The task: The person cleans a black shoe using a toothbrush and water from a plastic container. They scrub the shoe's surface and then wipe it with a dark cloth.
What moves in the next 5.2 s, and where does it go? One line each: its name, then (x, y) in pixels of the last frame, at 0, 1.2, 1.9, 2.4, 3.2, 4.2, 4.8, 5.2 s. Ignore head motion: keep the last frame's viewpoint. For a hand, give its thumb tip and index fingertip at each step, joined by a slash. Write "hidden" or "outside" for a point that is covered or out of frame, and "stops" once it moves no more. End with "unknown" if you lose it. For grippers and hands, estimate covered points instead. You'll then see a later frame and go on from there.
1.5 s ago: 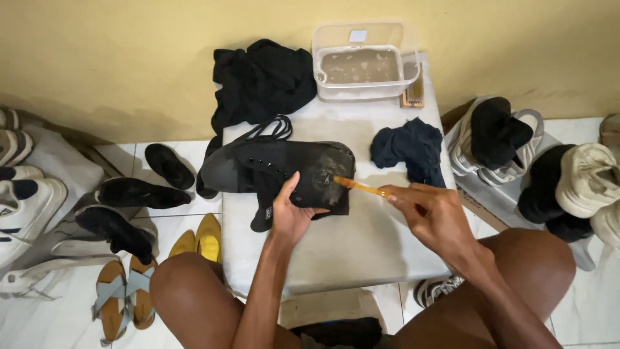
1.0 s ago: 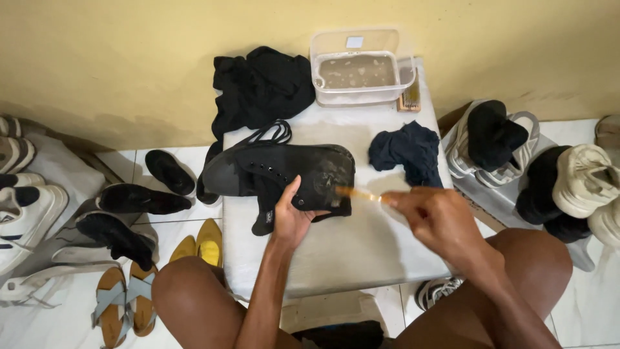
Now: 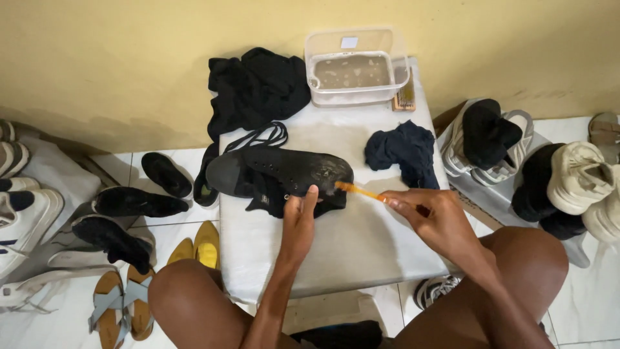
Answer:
black high-top sneaker: (281, 176) (280, 191) (279, 190) (280, 191) (281, 192) (286, 198) stops
orange toothbrush: (367, 193) (352, 201) (357, 184) (356, 191) (353, 199) (351, 197) (347, 198) (357, 184)
left hand: (308, 192)/(318, 193) (299, 188)/(316, 176) (297, 185)/(310, 174) (301, 186)/(312, 175) (303, 189)/(316, 179) (315, 207)/(329, 203) (317, 211)/(330, 208) (321, 211)/(328, 222)
right hand: (391, 202)/(377, 194) (376, 206)/(359, 198) (377, 194)/(366, 192) (379, 204)/(371, 199) (377, 208)/(369, 206) (375, 205)/(360, 199) (364, 202)/(355, 203) (374, 194)/(365, 192)

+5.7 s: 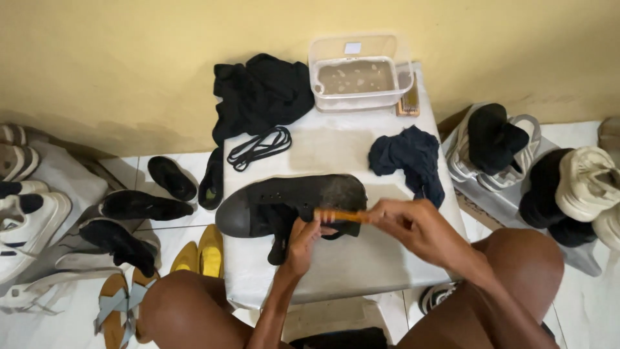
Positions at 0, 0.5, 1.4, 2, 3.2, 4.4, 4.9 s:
black high-top sneaker: (292, 204) (291, 203) (288, 205) (282, 201) (283, 191) (278, 181) (282, 188)
orange toothbrush: (349, 216) (356, 199) (367, 189) (353, 197) (349, 196) (335, 205) (370, 152)
left hand: (321, 213)/(322, 225) (322, 209)/(319, 229) (321, 212)/(320, 218) (314, 199)/(328, 199) (310, 192)/(312, 213) (306, 188)/(303, 198) (310, 193)/(315, 212)
right hand: (371, 223)/(361, 224) (372, 212)/(366, 207) (385, 200)/(375, 195) (369, 209)/(362, 203) (366, 202)/(358, 200) (357, 203)/(349, 204) (390, 165)/(380, 157)

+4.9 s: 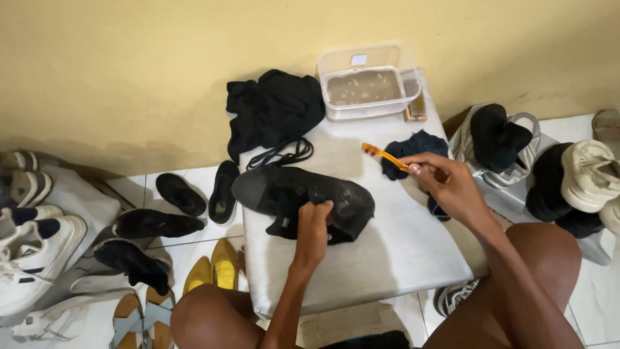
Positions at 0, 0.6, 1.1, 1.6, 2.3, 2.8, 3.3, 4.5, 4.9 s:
black high-top sneaker: (304, 198) (300, 203) (304, 201) (307, 204) (307, 202) (330, 215) (336, 227) (321, 225) (325, 214)
orange toothbrush: (389, 158) (399, 87) stops
dark navy cloth: (417, 153) (417, 153) (417, 153) (409, 163) (387, 218) (391, 200) (343, 201) (326, 206) (358, 247)
left hand: (331, 201)/(338, 219) (295, 204)/(310, 210) (311, 202)/(324, 204) (299, 177)/(315, 185) (295, 167)/(297, 175) (309, 196)/(305, 180) (325, 198)/(319, 177) (288, 202)/(302, 184) (283, 203)/(307, 184)
right hand: (411, 169)/(400, 162) (421, 95)/(417, 91) (427, 101)/(430, 81) (406, 170)/(411, 150) (369, 204)/(359, 182) (391, 184)/(375, 159) (339, 206)/(320, 181) (321, 226)/(301, 208) (366, 282)/(334, 270)

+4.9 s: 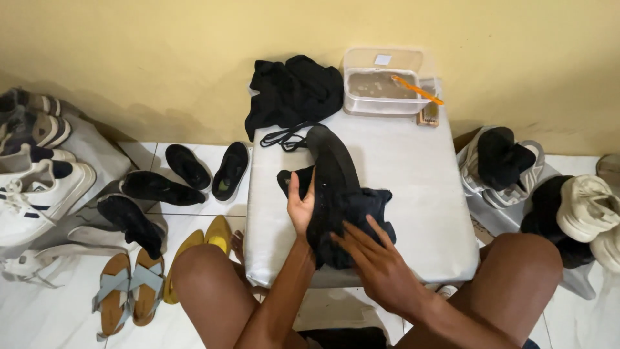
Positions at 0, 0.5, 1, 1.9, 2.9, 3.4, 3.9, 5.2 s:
black high-top sneaker: (331, 192) (331, 195) (322, 185) (331, 181) (320, 184) (324, 188) (322, 178) (316, 191)
dark navy cloth: (360, 218) (402, 176) (357, 202) (360, 217) (367, 223) (373, 190) (379, 232) (396, 210)
left hand: (294, 174)/(319, 161) (306, 180)/(325, 168) (291, 173)/(317, 159) (287, 182)/(312, 171) (272, 173)/(313, 157) (277, 177)/(317, 164) (278, 179)/(313, 163) (309, 198)/(316, 170)
right hand: (362, 255)/(334, 238) (440, 151)/(430, 137) (333, 256)/(320, 235) (310, 251)/(300, 222) (344, 275)/(328, 246) (354, 192)/(338, 178) (370, 251)/(370, 237) (457, 182)/(442, 190)

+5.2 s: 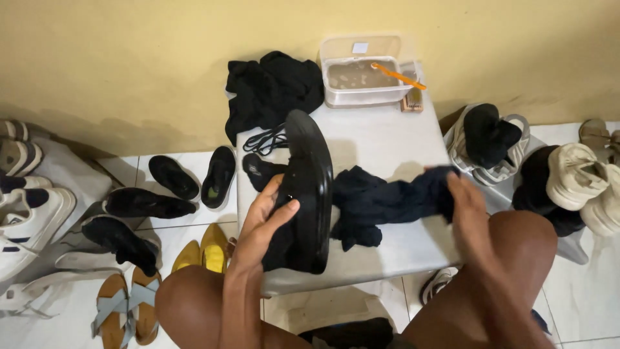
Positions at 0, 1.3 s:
black high-top sneaker: (302, 194) (321, 215)
dark navy cloth: (387, 201) (407, 181)
right hand: (446, 166)/(432, 175) (325, 231)/(317, 208)

